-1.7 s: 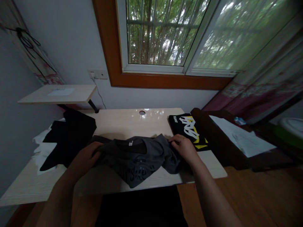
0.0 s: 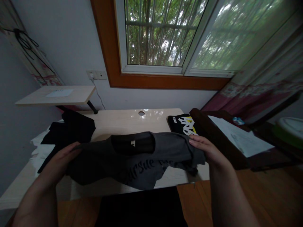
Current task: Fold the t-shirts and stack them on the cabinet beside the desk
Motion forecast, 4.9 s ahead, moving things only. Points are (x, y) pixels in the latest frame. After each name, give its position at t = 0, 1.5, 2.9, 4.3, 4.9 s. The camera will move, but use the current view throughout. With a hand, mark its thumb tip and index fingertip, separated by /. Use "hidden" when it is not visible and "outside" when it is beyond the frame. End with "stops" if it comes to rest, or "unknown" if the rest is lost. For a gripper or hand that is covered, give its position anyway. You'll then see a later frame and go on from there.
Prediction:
dark gray t-shirt with black lettering: (136, 163) (137, 137) (133, 142) (136, 165) (135, 166)
left hand: (82, 147)/(83, 149) (116, 152)/(116, 153) (98, 147)/(100, 145) (107, 147)/(107, 149) (118, 146)/(115, 151)
right hand: (188, 140)/(184, 142) (160, 146)/(162, 150) (171, 128)/(169, 126) (160, 137)/(157, 136) (154, 147)/(154, 148)

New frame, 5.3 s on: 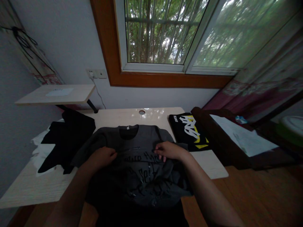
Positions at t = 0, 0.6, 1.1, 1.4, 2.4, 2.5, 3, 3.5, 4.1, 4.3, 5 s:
dark gray t-shirt with black lettering: (136, 169) (136, 169) (136, 165) (137, 163) (135, 164) (135, 164) (136, 162) (136, 162) (135, 163) (135, 164) (135, 166)
left hand: (116, 153)/(113, 161) (105, 133)/(104, 126) (104, 126)/(105, 125) (107, 123)/(108, 119) (112, 123)/(110, 123) (110, 124)/(110, 124) (113, 119)/(113, 117) (129, 126)/(127, 120) (119, 130)/(118, 125) (115, 131)/(116, 128) (115, 137)/(116, 131)
right hand: (155, 152)/(157, 156) (161, 132)/(165, 131) (173, 123)/(172, 126) (175, 119)/(173, 118) (148, 122)/(148, 119) (150, 123)/(151, 119) (156, 117)/(155, 116) (135, 126)/(134, 121) (147, 129)/(147, 123) (148, 130)/(148, 124) (150, 134)/(150, 128)

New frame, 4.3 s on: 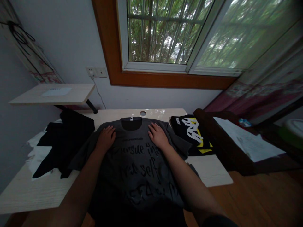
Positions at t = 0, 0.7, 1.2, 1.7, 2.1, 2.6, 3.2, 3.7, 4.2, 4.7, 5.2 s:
dark gray t-shirt with black lettering: (135, 168) (136, 170) (135, 172) (135, 172) (135, 171) (136, 169) (136, 162) stops
left hand: (115, 133)/(116, 129) (114, 139)/(116, 133) (114, 142)/(115, 136) (113, 142)/(115, 136) (116, 138)/(115, 131) (118, 130)/(116, 124) (120, 123)/(117, 117) (120, 121)/(117, 115) (118, 121)/(117, 116) (117, 130)/(117, 124) (113, 143)/(113, 137)
right hand: (150, 133)/(149, 126) (152, 137)/(151, 131) (152, 138)/(152, 131) (153, 138)/(153, 132) (155, 133)/(156, 128) (156, 127)/(157, 122) (154, 121)/(156, 117) (154, 119)/(155, 114) (154, 119)/(155, 114) (154, 122)/(156, 117) (155, 134)/(156, 128)

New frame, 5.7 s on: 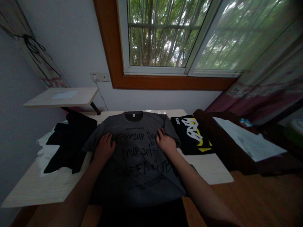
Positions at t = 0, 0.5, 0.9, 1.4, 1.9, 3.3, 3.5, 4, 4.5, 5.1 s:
dark gray t-shirt with black lettering: (137, 160) (137, 156) (136, 153) (135, 151) (136, 151) (134, 150) (133, 150) (133, 148) stops
left hand: (114, 142)/(113, 135) (115, 132)/(114, 127) (116, 127)/(115, 122) (116, 123)/(115, 118) (116, 125)/(116, 120) (111, 135)/(111, 129) (112, 132)/(111, 126) (112, 127)/(111, 121) (112, 123)/(112, 118) (111, 127)/(111, 121)
right hand: (158, 136)/(159, 130) (157, 131)/(159, 125) (155, 127)/(158, 121) (154, 123)/(157, 118) (155, 124)/(157, 119) (158, 132)/(158, 127) (157, 130)/(158, 125) (155, 125)/(157, 120) (154, 121)/(156, 116) (158, 123)/(156, 120)

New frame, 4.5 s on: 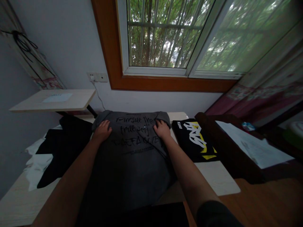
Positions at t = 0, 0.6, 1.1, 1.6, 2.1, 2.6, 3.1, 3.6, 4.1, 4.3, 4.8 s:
dark gray t-shirt with black lettering: (132, 153) (132, 154) (133, 157) (134, 161) (134, 160) (131, 156) (130, 152) (129, 144) (129, 146) (130, 147) (136, 149)
left hand: (111, 128)/(110, 122) (109, 132)/(109, 126) (107, 149)/(109, 141) (105, 152)/(107, 144) (105, 150)/(106, 143) (106, 145)/(107, 138) (109, 133)/(109, 127) (108, 128)/(109, 123) (107, 153)/(111, 148) (110, 173)/(113, 164) (95, 184)/(100, 180)
right hand: (155, 125)/(156, 120) (159, 128)/(157, 124) (167, 146)/(167, 139) (185, 153)/(183, 149) (174, 161)/(174, 148) (162, 148)/(161, 140) (157, 136)/(157, 131) (156, 130)/(156, 124) (166, 144)/(163, 137) (173, 152)/(168, 146) (184, 151)/(181, 147)

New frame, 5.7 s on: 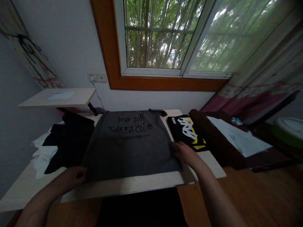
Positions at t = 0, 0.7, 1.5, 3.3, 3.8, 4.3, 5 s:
dark gray t-shirt with black lettering: (131, 143) (130, 143) (130, 144) (129, 153) (129, 153) (130, 152) (129, 155)
left hand: (83, 178)/(83, 181) (82, 163)/(83, 157) (87, 157)/(85, 155) unknown
right hand: (177, 154)/(171, 147) (167, 151)/(166, 148) (169, 144)/(168, 141) (166, 142)/(166, 138) (163, 136)/(161, 133) (162, 131)/(161, 130) (165, 140)/(163, 138)

